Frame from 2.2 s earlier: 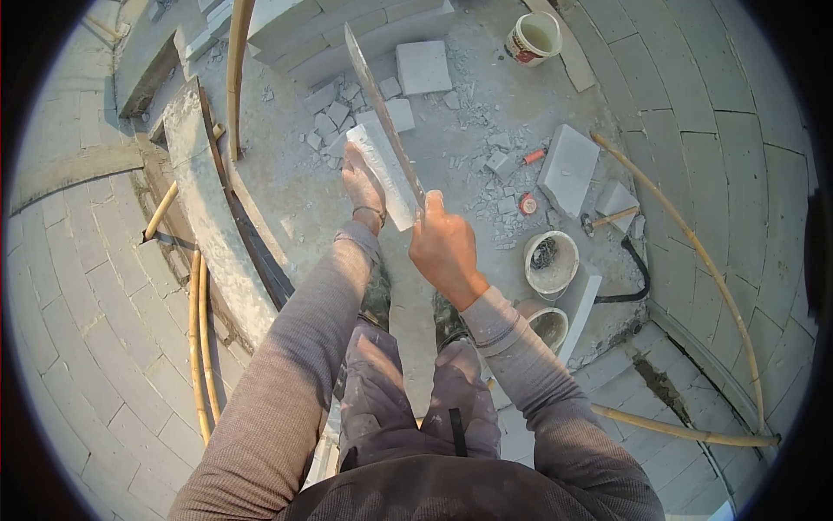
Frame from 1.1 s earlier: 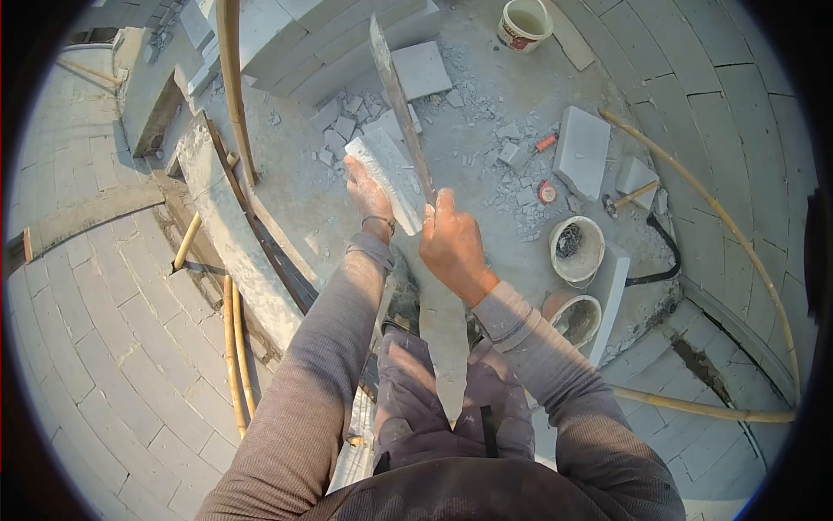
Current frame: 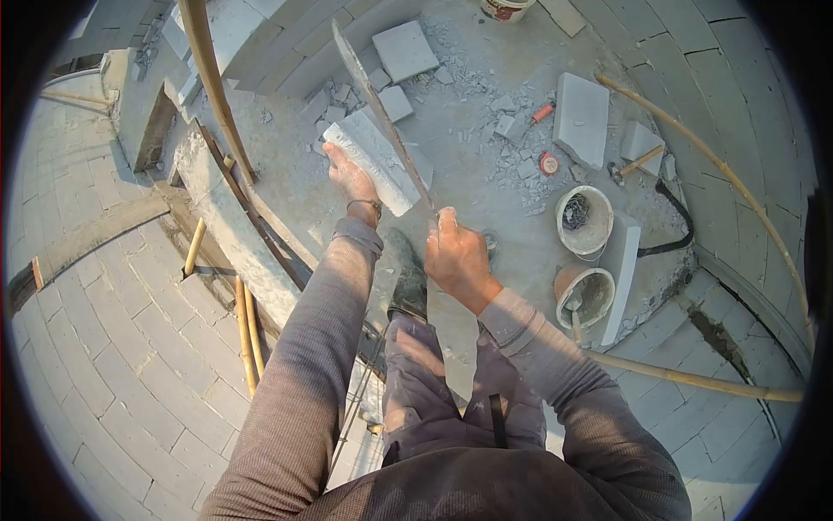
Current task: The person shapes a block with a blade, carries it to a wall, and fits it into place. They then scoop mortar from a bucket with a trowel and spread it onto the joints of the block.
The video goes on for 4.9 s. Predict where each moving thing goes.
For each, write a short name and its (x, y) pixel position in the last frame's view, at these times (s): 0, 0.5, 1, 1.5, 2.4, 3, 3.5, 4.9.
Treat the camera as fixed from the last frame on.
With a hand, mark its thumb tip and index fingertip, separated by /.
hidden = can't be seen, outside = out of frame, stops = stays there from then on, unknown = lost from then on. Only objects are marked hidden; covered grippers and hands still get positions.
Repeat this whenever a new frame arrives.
long steel machete: (387, 126) (404, 153) (416, 138) (415, 144) (390, 143) (391, 140) (410, 174) (383, 151)
right hand: (432, 236)/(437, 222) (447, 210)/(453, 218) (447, 207)/(459, 209) (451, 210)/(463, 214) (434, 198)/(446, 198) (430, 189)/(441, 193) (446, 230)/(460, 231) (436, 232)/(443, 223)

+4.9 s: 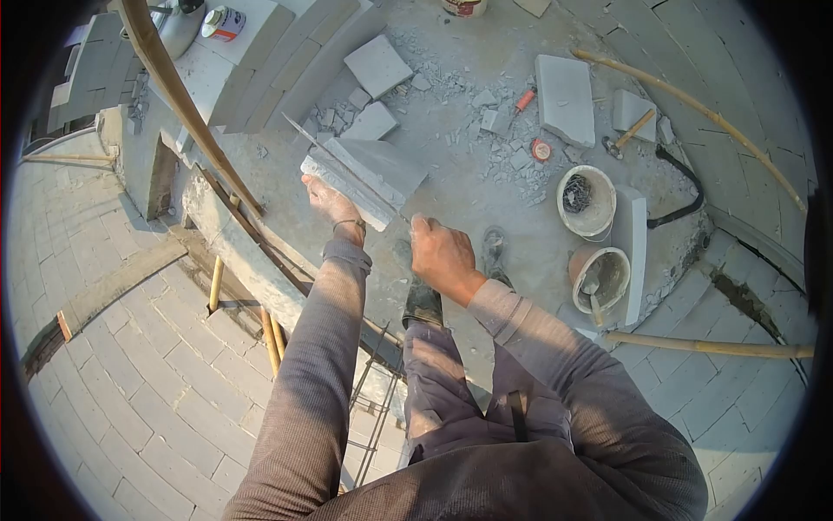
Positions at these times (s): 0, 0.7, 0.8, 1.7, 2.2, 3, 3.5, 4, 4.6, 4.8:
light grey concrete block: (364, 178) (356, 180) (358, 180) (365, 179) (367, 177) (369, 175) (371, 175) (400, 164) (381, 154) (406, 185)
long steel machete: (353, 173) (384, 141) (394, 131) (388, 153) (385, 166) (358, 191) (495, 158) (537, 166) stops
left hand: (300, 177)/(318, 161) (303, 178)/(321, 164) (303, 176)/(319, 162) (301, 179)/(317, 166) (301, 178)/(318, 163) (301, 177)/(318, 162) (301, 173)/(320, 164) (408, 159)/(339, 190) (362, 192)/(328, 154) (321, 216)/(372, 152)
right hand: (417, 241)/(422, 231) (414, 200)/(425, 199) (415, 198)/(427, 196) (429, 219)/(439, 218) (434, 228)/(444, 224) (430, 241)/(427, 231) (508, 199)/(515, 196) (551, 273)/(561, 265) (550, 323)/(558, 321) (509, 268)/(552, 222)

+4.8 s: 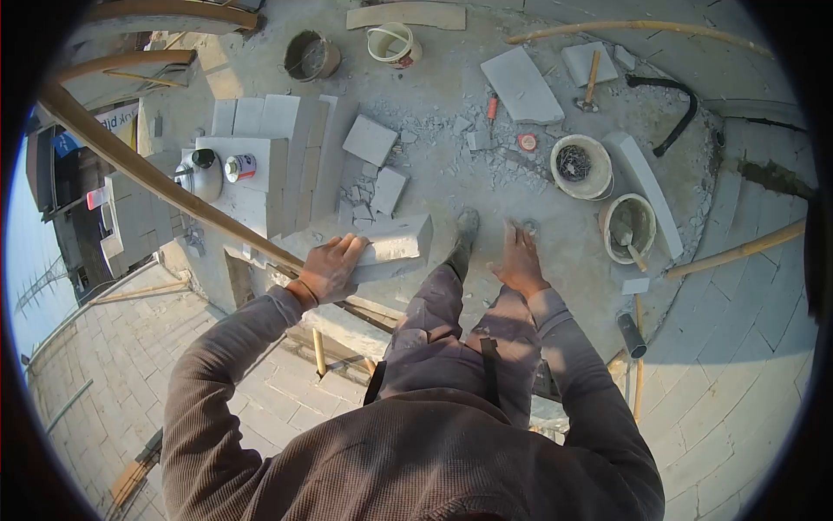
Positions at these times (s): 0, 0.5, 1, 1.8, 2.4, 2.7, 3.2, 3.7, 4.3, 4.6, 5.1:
light grey concrete block: (388, 247) (394, 268) (602, 334) (595, 365) (718, 437) hidden hidden hidden hidden hidden hidden
left hand: (352, 281)/(361, 241) (295, 324)/(321, 270) (368, 16)/(366, 5) (498, 115)/(483, 104) (720, 381)/(707, 375) (768, 398)/(761, 404) unknown
right hand: (494, 263)/(510, 218) (451, 272)/(468, 223) (569, 406)/(624, 385) (544, 393)/(557, 409) (689, 456)/(677, 471) unknown

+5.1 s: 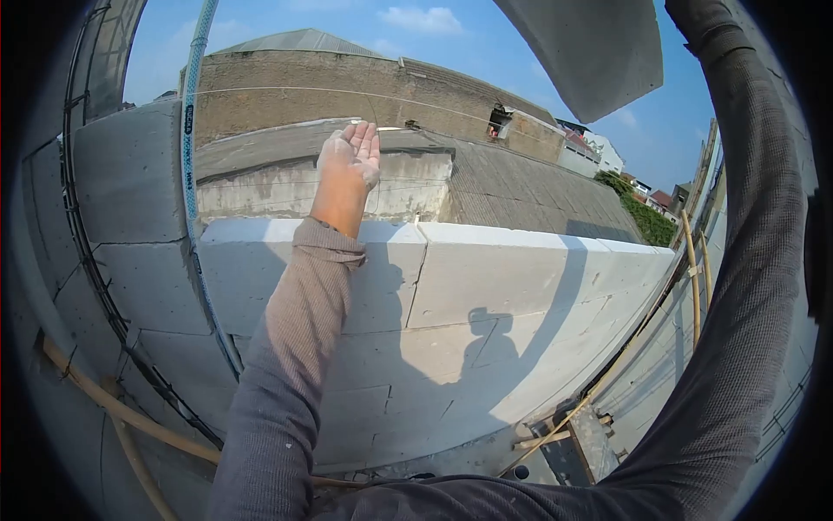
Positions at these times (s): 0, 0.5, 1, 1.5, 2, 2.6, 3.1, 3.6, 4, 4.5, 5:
light grey concrete block: (592, 46) (498, 17) (409, 47) (348, 102) (323, 139) (319, 176) (306, 169) (301, 170) (293, 172) (342, 164) (343, 171)
left hand: (337, 129)/(351, 124) (366, 106)/(377, 102) (315, 75)/(365, 63) (281, 138)/(325, 136) (254, 177)/(298, 202) (250, 220)/(295, 243) (246, 214)/(287, 235) (96, 142)/(111, 140) (188, 83)/(187, 86) (205, 90)/(205, 94) (183, 102)/(199, 89)
right hand: outside outside (452, 4)/(468, 1) (398, 63)/(421, 49) (370, 97)/(398, 72) (345, 142)/(379, 107) (330, 144)/(370, 106) (330, 132)/(363, 104) (421, 83)/(426, 36) (542, 237)/(547, 230) (548, 220)/(538, 220)

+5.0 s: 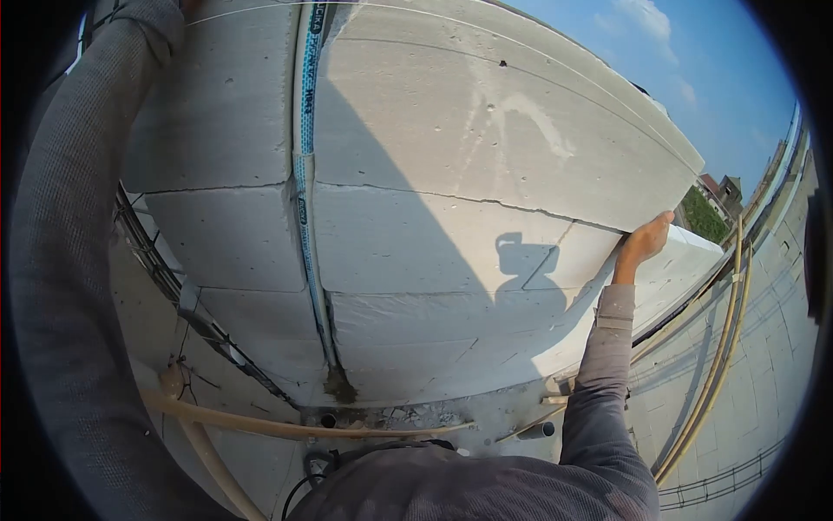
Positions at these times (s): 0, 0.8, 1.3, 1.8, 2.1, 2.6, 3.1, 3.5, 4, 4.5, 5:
light grey concrete block: (501, 117) (471, 123) (497, 116) (505, 109) (512, 104) (512, 101) (505, 111) (511, 125) (513, 125) (492, 121) (483, 119)
left hand: outside outside outside outside outside outside outside outside outside (243, 34)/outside (277, 7)/outside
right hand: (669, 214)/(653, 207) (661, 202)/(645, 204) (659, 202)/(650, 200) (664, 199)/(649, 196) (663, 196)/(647, 198) (662, 199)/(649, 195) (655, 211)/(647, 204) (659, 214)/(645, 211) (656, 214)/(646, 210) (700, 177)/(686, 165) (695, 165)/(686, 156)

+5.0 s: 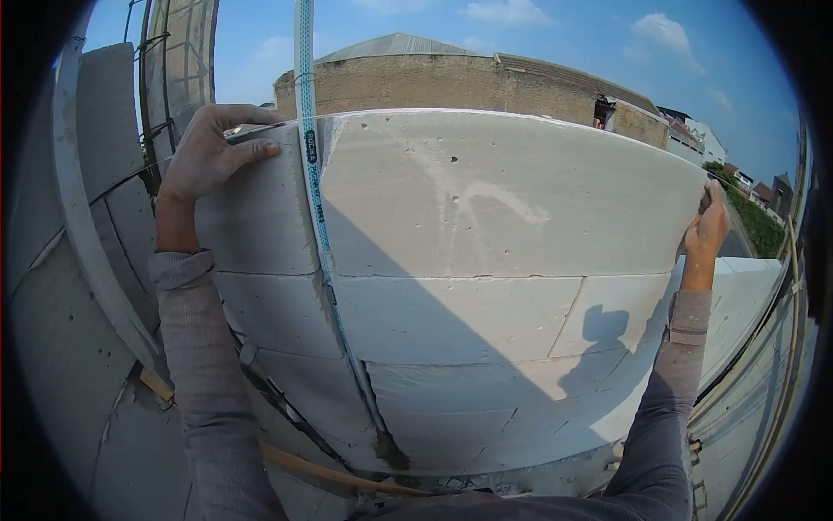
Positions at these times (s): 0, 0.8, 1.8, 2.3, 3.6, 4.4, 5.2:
light grey concrete block: (501, 195) (519, 199) (515, 199) (535, 204) (691, 221) (692, 226) (708, 247)
left hand: (276, 147)/(279, 124) (291, 95)/(287, 73) (378, 253)/(327, 228) (407, 245)/(354, 227) (661, 273)/(662, 233) (652, 227)/(637, 193) (684, 232)/(667, 186)
right hand: (714, 183)/(704, 177) (716, 208)/(702, 204) (699, 198)/(677, 193) (697, 189)/(680, 216) (767, 222)/(760, 217) (767, 287)/(766, 288) (581, 502)/(575, 509)

